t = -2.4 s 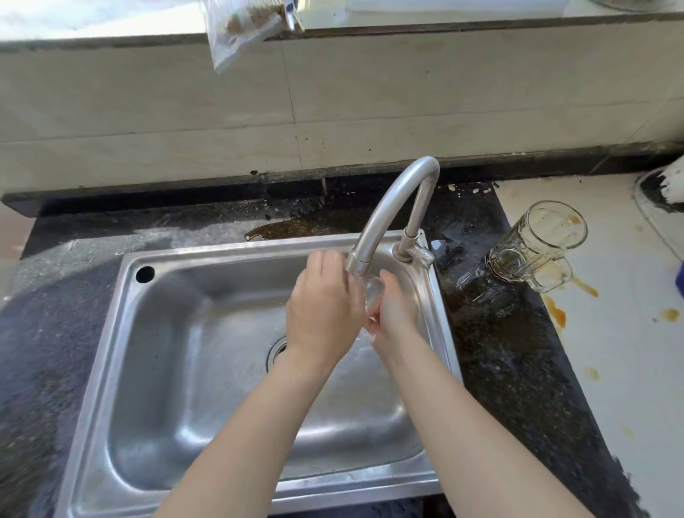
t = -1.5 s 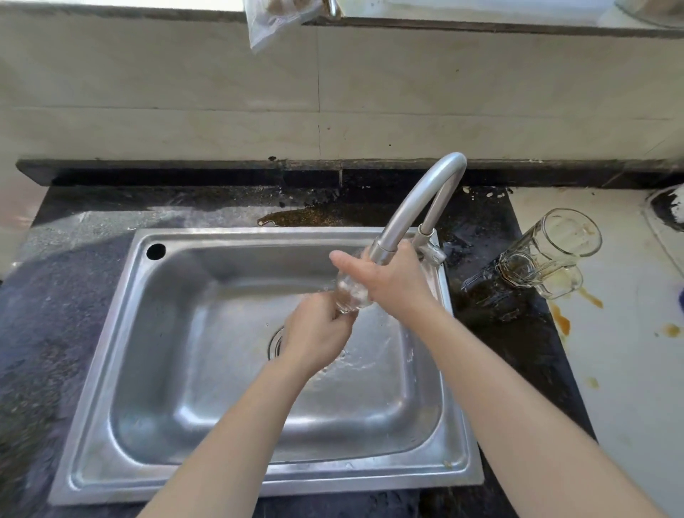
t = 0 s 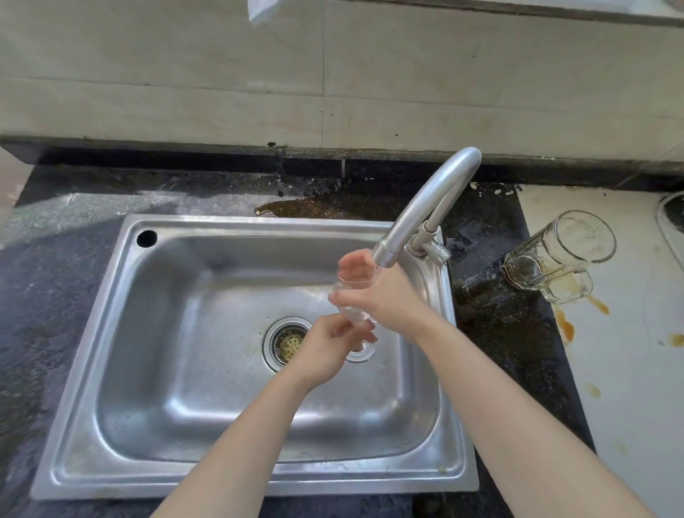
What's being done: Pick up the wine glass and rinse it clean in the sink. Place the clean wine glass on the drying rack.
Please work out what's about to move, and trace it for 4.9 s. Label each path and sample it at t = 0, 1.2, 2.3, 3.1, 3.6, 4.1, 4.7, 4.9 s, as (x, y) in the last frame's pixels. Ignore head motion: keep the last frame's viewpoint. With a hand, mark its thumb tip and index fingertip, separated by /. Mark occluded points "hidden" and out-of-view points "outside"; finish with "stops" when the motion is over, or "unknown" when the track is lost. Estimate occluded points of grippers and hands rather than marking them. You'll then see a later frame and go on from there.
small clear wine glass: (356, 308) (372, 288) (352, 315) (353, 324) (387, 341) (411, 360) (450, 429) outside
left hand: (370, 318)/(374, 327) (367, 274)/(358, 282) (352, 333)/(353, 339) (332, 348)/(337, 362) (400, 333)/(397, 321) (436, 327)/(444, 318) (370, 375)/(378, 357) (478, 433)/(478, 417)
right hand: (331, 289)/(339, 263) (391, 257)/(372, 264) (441, 251)/(440, 247) (388, 339)/(359, 296) (374, 368)/(373, 315) (394, 334)/(384, 333) (430, 413)/(424, 448) outside

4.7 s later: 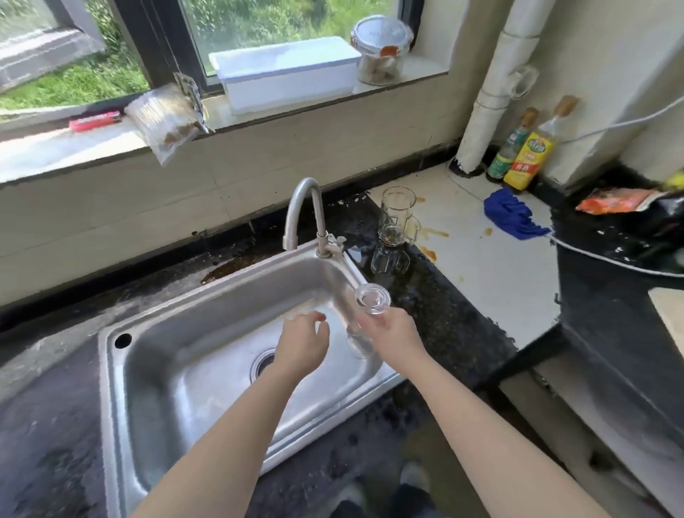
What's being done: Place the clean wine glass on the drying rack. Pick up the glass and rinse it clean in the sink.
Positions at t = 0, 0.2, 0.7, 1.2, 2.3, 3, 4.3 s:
small clear wine glass: (369, 315) (446, 326) outside outside hidden outside hidden
left hand: (321, 323)/(324, 316) (392, 317)/(393, 315) outside outside outside outside outside
right hand: (357, 315)/(360, 332) (437, 317)/(442, 344) outside outside unknown

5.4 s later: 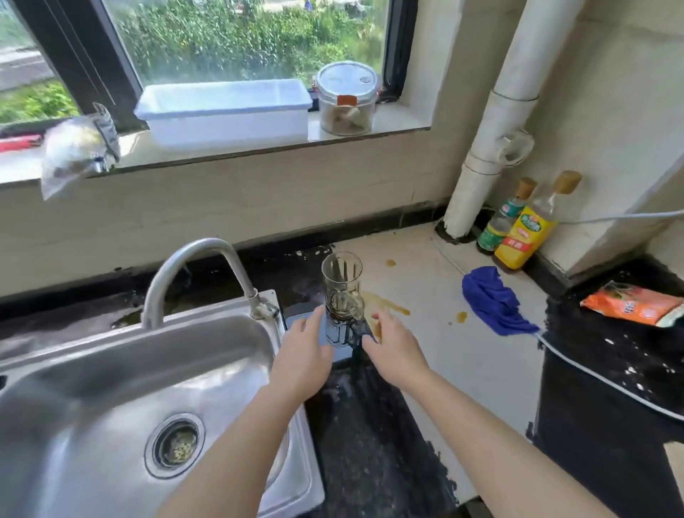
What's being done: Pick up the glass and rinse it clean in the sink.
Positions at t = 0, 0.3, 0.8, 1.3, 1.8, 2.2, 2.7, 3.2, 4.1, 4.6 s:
clear glass mug with handle: (344, 288) (343, 285) (286, 341) (204, 373) (194, 375) (187, 380) (186, 382) (198, 392) (191, 391) (201, 377)
left hand: (324, 339)/(321, 300) (326, 302)/(336, 274) (284, 373)/(278, 317) (207, 402)/(197, 365) (199, 400)/(184, 366) (195, 402)/(181, 369) (197, 408)/(190, 367) (152, 378)/(186, 372) (149, 350)/(173, 360) (191, 346)/(184, 356)
right hand: (364, 332)/(369, 316) (349, 300)/(353, 309) (308, 357)/(315, 370) (254, 310)/(276, 291) (271, 314)/(270, 309) (264, 318)/(261, 303) (202, 348)/(206, 374) (212, 372)/(216, 378) (197, 343)/(198, 356) (192, 335)/(185, 336)

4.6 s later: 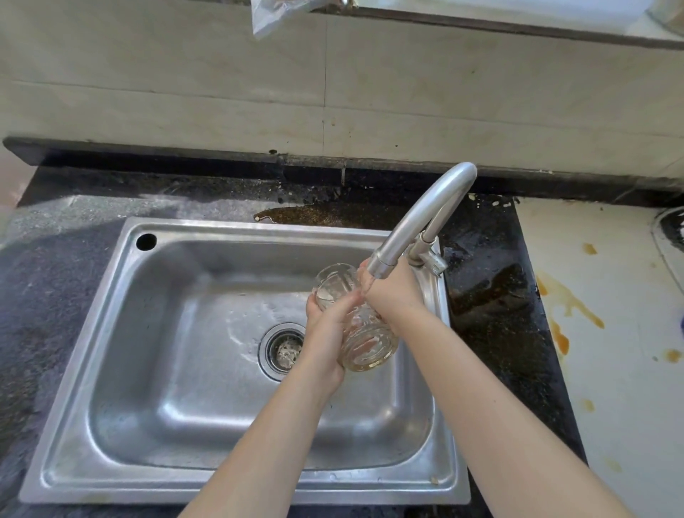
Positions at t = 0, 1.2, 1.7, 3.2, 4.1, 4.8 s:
clear glass mug with handle: (356, 318) (372, 306) (356, 306) (334, 322) (359, 294) (365, 328)
left hand: (368, 288)/(334, 284) (368, 272)/(355, 285) (345, 261)/(351, 285) (329, 283)/(350, 294) (330, 283)/(330, 295) (323, 261)/(321, 271)
right hand: (363, 270)/(365, 274) (397, 288)/(409, 309) (380, 274)/(389, 307) (349, 263)/(367, 303) (394, 276)/(390, 281) (373, 302)/(379, 326)

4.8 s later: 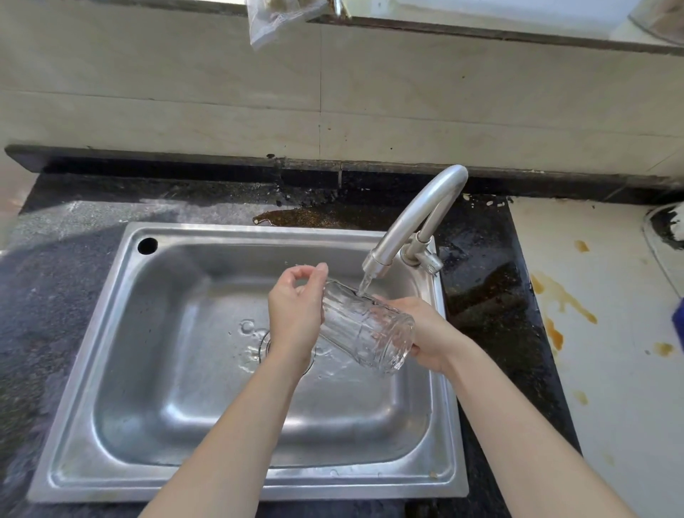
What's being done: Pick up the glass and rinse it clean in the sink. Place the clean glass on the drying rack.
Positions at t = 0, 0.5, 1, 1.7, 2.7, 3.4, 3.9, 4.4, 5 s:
clear glass mug with handle: (363, 327) (346, 329) (353, 327) (347, 348) (329, 404) (375, 391) outside outside hidden
left hand: (321, 262)/(320, 271) (368, 314)/(354, 303) (374, 354)/(348, 306) (373, 343)/(344, 318) (330, 365)/(337, 420) (332, 358)/(343, 384) (551, 499)/outside outside unknown
right hand: (371, 301)/(376, 324) (386, 304)/(381, 309) (421, 265)/(430, 257) (448, 258)/(454, 248) (361, 357)/(388, 415) (425, 366)/(419, 403) outside unknown

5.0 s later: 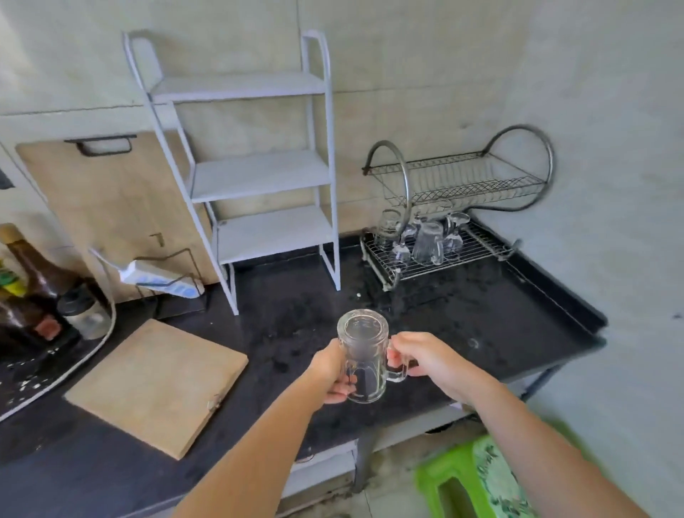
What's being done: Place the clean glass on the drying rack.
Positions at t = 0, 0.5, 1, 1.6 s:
clear glass mug with handle: (364, 356) (448, 268) (491, 222) (479, 221)
left hand: (340, 340)/(354, 366) (411, 270)/(416, 279) (403, 268)/(379, 260) (395, 279)/(379, 263)
right hand: (392, 338)/(392, 359) (468, 265)/(469, 282) (505, 220)/(504, 232) (489, 225)/(484, 231)

